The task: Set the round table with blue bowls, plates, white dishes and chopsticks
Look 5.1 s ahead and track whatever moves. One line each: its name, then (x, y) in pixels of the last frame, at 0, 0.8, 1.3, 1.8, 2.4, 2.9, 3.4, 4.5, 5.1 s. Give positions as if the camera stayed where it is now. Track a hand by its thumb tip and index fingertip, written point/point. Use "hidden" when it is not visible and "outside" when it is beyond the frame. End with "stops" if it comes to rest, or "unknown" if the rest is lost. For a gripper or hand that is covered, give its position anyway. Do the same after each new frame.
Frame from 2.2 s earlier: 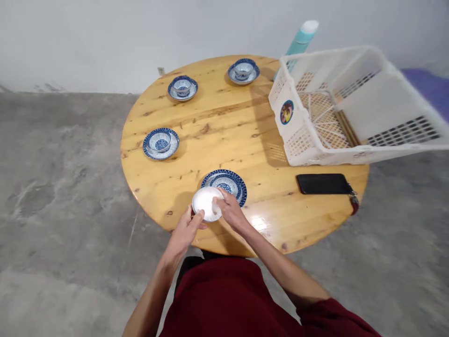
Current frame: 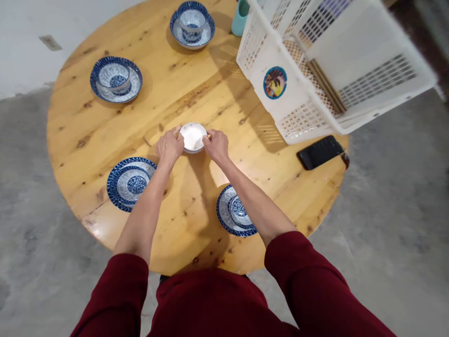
small white dish: (192, 137) (231, 136) (287, 179) (281, 182) (281, 184) (282, 186) (283, 192) stops
small white dish: hidden (194, 134) (194, 134) (194, 134) (194, 134) (194, 134) (194, 134) hidden (181, 211)
right hand: (203, 137)/(201, 137) (243, 136)/(240, 135) (298, 182)/(292, 179) (294, 187)/(286, 181) (294, 189)/(287, 181) (300, 186)/(297, 182) (225, 144)/(221, 146) unknown

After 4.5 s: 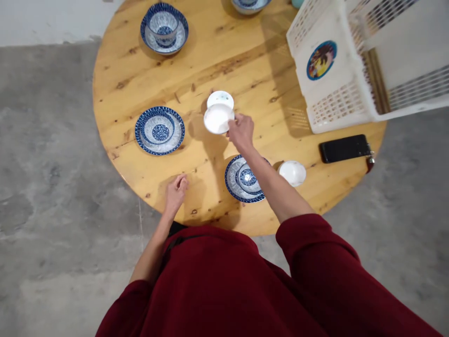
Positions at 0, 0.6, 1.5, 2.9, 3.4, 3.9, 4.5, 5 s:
small white dish: (220, 99) (220, 99) (220, 99) (220, 99) (220, 99) (218, 105) (216, 110) (213, 123)
left hand: (185, 179)/(188, 177) (157, 151)/(163, 156) (174, 160)/(176, 164) (180, 166)/(182, 168) (171, 165)/(174, 170) (169, 165)/(173, 168) (167, 167)/(172, 169) (172, 170)/(174, 172)

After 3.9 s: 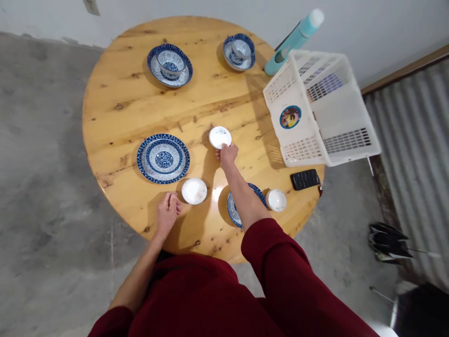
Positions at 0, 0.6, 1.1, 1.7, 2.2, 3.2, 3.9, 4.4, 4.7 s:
small white dish: (222, 140) (219, 143) (217, 153) (209, 150) (197, 126) (194, 100) (158, 99) (159, 103) (160, 105)
left hand: (176, 194)/(179, 197) (175, 196)/(177, 197) (180, 200)/(180, 201) (74, 195)/(86, 195) (58, 149)/(70, 153) (129, 106)/(132, 112) (149, 93)/(156, 97) stops

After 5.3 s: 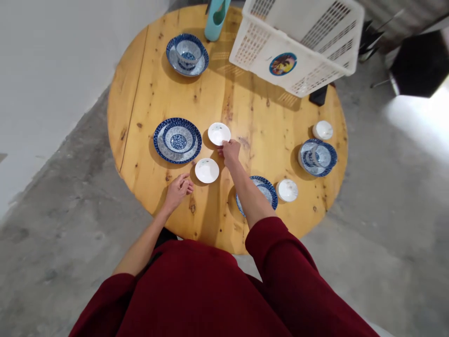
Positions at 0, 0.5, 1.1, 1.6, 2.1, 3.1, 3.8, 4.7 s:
small white dish: (219, 134) (222, 168) (179, 210) (172, 225) (120, 204) (108, 135) (158, 84) (174, 88)
left hand: (187, 181)/(190, 177) (189, 183)/(194, 182) (166, 209)/(172, 201) (161, 228)/(163, 218) (108, 205)/(120, 196) (97, 137)/(106, 144) (151, 84)/(151, 89) (168, 86)/(172, 91)
right hand: (223, 143)/(222, 143) (228, 177)/(227, 179) (188, 212)/(187, 213) (182, 221)/(180, 225) (137, 205)/(139, 207) (124, 146)/(124, 152) (166, 103)/(165, 103) (176, 104)/(177, 105)

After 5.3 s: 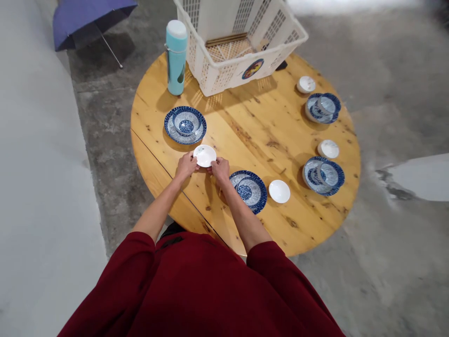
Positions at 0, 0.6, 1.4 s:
left hand: (195, 158)/(199, 154) (191, 159)/(193, 164) (187, 187)/(188, 185)
right hand: (212, 164)/(209, 161) (213, 167)/(213, 165) (231, 241)/(228, 239)

